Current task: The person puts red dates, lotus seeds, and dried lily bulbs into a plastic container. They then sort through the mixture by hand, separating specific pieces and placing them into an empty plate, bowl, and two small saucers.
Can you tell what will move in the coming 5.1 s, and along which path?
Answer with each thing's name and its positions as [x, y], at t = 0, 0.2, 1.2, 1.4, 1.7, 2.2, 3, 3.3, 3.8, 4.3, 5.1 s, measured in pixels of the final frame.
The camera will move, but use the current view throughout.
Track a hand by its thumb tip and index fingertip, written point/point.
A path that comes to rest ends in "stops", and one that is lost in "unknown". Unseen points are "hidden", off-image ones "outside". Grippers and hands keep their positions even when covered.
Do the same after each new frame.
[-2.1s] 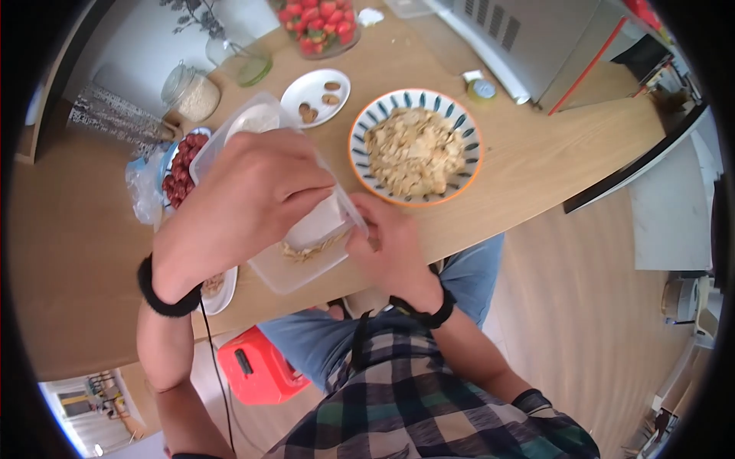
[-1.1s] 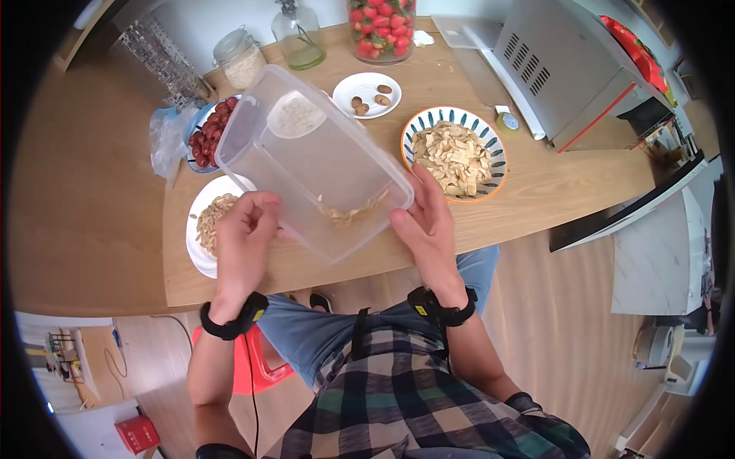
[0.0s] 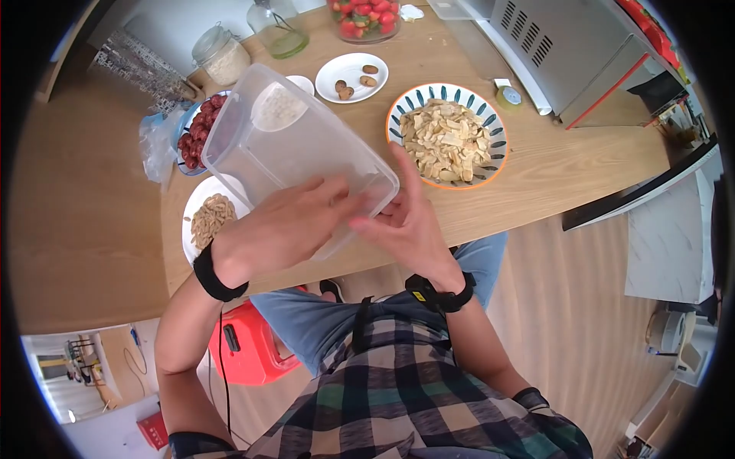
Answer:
clear plastic container: [299, 158] [300, 159] [297, 163] [296, 164] [295, 165] [295, 164] [318, 172] [303, 160] stops
left hand: [330, 233]/[371, 195] [322, 233]/[348, 212] [297, 198]/[308, 189] [263, 206]/[276, 200] [232, 213]/[237, 205] [194, 222]/[196, 219] [381, 126]/[390, 108] [317, 215]/[320, 204] [322, 228]/[321, 219] [316, 206]/[317, 198] [316, 214]/[317, 205]
right hand: [354, 222]/[383, 158] [354, 222]/[381, 159] [348, 232]/[373, 175] [347, 235]/[372, 175] [348, 236]/[371, 177] [349, 233]/[372, 175] stops

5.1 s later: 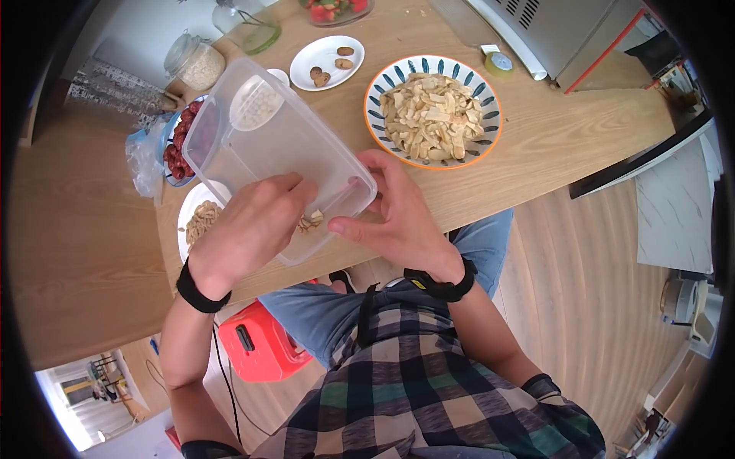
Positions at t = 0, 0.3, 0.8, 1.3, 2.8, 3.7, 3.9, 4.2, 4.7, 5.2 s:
clear plastic container: [279, 158] [279, 158] [281, 159] [284, 168] [272, 164] [273, 163] [282, 164] [286, 171] [279, 155] [277, 155]
left hand: [297, 212]/[297, 204] [309, 227]/[313, 215] [281, 197]/[278, 187] [381, 94]/[383, 82] [223, 212]/[224, 202] [163, 225]/[163, 218] [220, 176]/[223, 155] [361, 97]/[378, 76] [300, 234]/[311, 224] [301, 232]/[301, 226]

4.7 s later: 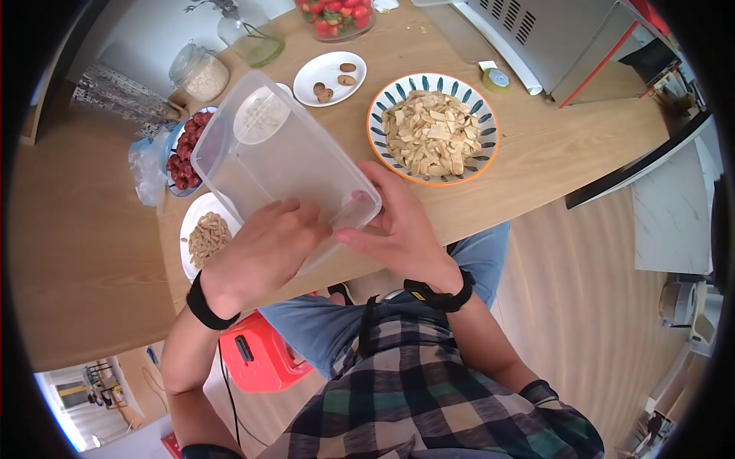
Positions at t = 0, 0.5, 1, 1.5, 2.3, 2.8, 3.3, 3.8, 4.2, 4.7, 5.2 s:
left hand: [305, 246]/[315, 237] [305, 245]/[305, 239] [302, 227]/[301, 221] [190, 252]/[189, 246] [306, 250]/[307, 244] [297, 247]/[303, 240] [207, 240]/[209, 227] [255, 245]/[271, 228] [284, 241]/[286, 234] [286, 242]/[293, 234] [294, 240]/[291, 237]

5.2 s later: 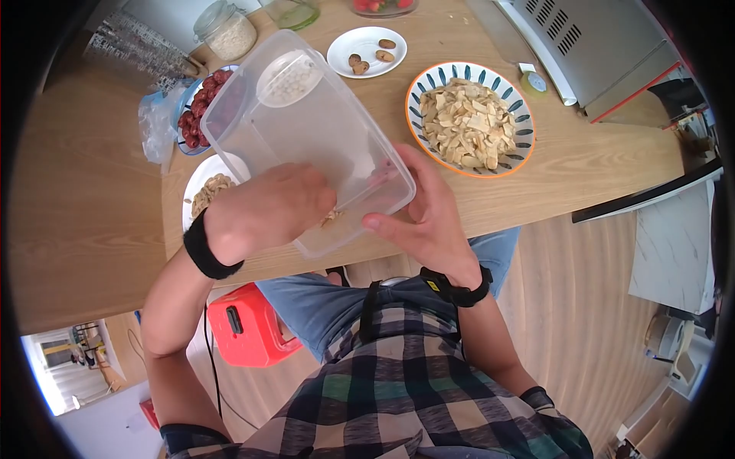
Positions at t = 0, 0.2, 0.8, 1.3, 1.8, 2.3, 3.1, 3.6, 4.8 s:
left hand: [314, 213]/[310, 210] [286, 201]/[288, 193] [292, 222]/[305, 207] [315, 235]/[310, 233] [323, 224]/[320, 222] [251, 195]/[250, 190] [318, 228]/[314, 224] [326, 229]/[321, 229] [197, 172]/[193, 156]

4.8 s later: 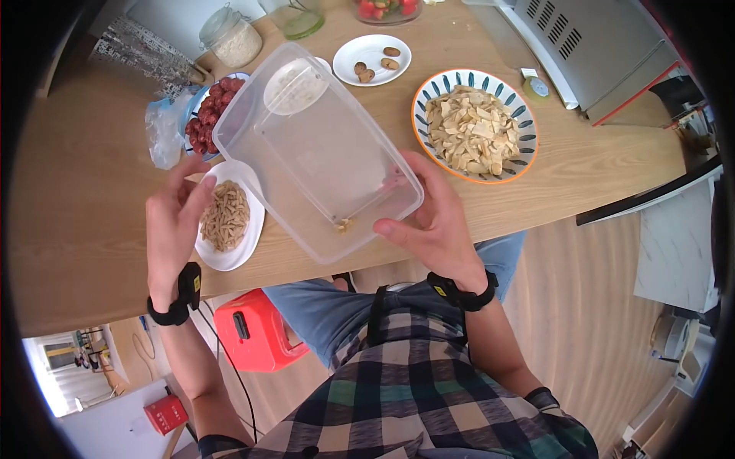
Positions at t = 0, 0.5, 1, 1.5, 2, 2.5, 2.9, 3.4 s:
clear plastic container: [317, 154] [317, 167] [319, 187] [414, 106] [479, 76] [411, 58] [370, 31] [325, 162]
left hand: [207, 179]/[203, 163] [209, 188]/[202, 134] [204, 247]/[189, 217] [221, 8]/outside outside [315, 7]/[328, 11] [223, 5]/[248, 16] [220, 241]/[214, 232]
right hand: [375, 229]/[398, 156] [395, 220]/[400, 159] [432, 190]/[396, 172] [398, 216]/[384, 210] [399, 214]/[387, 198] [398, 215]/[386, 199] [398, 219]/[389, 217] [402, 252]/[393, 255]

